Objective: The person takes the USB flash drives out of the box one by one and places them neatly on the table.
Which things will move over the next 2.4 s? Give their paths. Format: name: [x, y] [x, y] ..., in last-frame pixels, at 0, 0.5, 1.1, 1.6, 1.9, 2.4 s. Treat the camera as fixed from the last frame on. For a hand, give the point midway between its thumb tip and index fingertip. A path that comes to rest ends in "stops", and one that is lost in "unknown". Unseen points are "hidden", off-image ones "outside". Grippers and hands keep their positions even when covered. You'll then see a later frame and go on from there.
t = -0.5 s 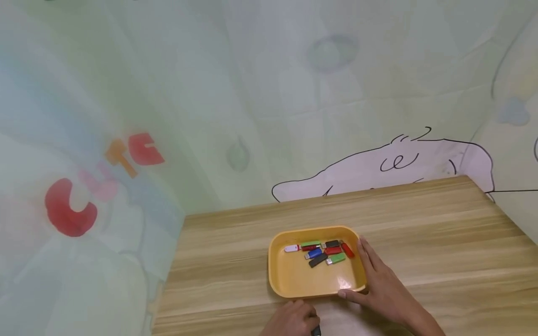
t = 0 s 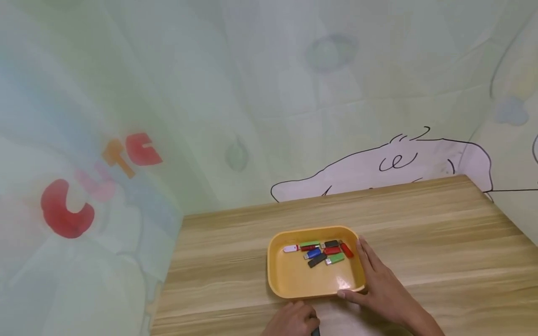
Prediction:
left hand: [308, 334] [310, 334] [311, 333] [313, 318] [305, 300] [289, 275]

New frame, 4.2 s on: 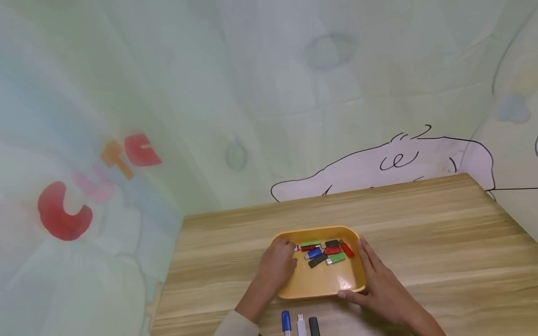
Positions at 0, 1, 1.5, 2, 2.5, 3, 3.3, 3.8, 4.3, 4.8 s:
white and red USB flash drive: [297, 247] hidden hidden [296, 258] [297, 258] [298, 258] [300, 258] [305, 263] [311, 270] [318, 276]
left hand: [284, 253] [286, 257] [286, 262] [287, 255] [288, 258] [289, 255] [290, 257] [295, 261] [304, 270] [309, 274]

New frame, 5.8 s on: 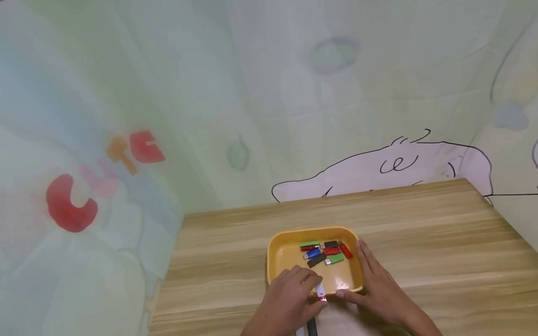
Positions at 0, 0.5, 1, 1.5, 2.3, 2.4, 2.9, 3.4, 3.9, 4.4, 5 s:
white and red USB flash drive: [320, 291] [326, 306] [327, 317] [329, 323] [329, 328] stops
left hand: [314, 290] [320, 304] [321, 314] [322, 319] [322, 328] stops

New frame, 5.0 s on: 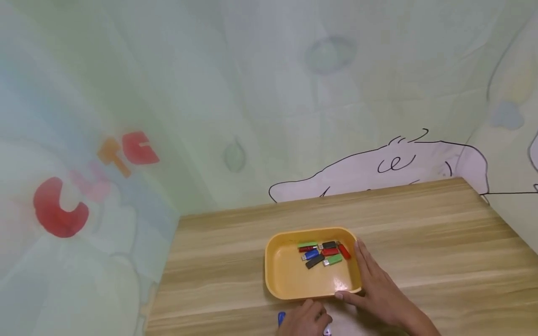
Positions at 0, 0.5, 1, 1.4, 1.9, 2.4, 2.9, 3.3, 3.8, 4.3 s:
left hand: [324, 331] [323, 323] [317, 307] [315, 295] [311, 281] [309, 275] [306, 270] [306, 266] [305, 262] [304, 259]

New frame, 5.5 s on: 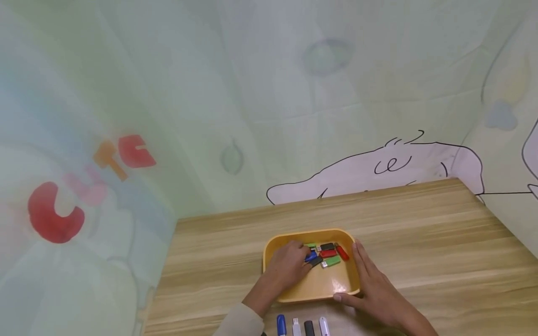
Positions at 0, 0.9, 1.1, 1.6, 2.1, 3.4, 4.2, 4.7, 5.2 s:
blue USB flash drive: [311, 257] [304, 260] [305, 261] [305, 263] [303, 264] [303, 268] [304, 269] [307, 271] [311, 275]
left hand: [299, 258] [292, 273] [292, 275] [293, 262] [294, 263] [294, 267] [295, 266] [298, 268] [304, 273]

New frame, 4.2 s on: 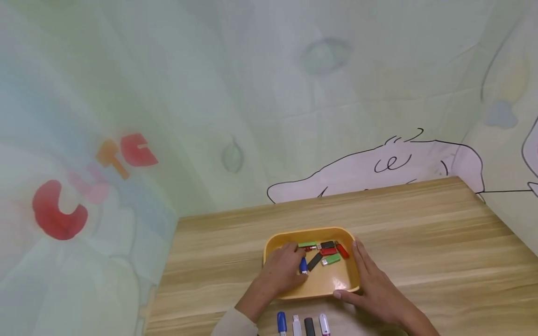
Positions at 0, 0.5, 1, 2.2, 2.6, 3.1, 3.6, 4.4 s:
blue USB flash drive: [303, 266] [306, 267] [310, 271] [316, 284] [319, 291] [326, 302] [329, 311] [336, 324]
left hand: [295, 264] [298, 265] [303, 270] [309, 282] [314, 289] [321, 302] [323, 310] [329, 322]

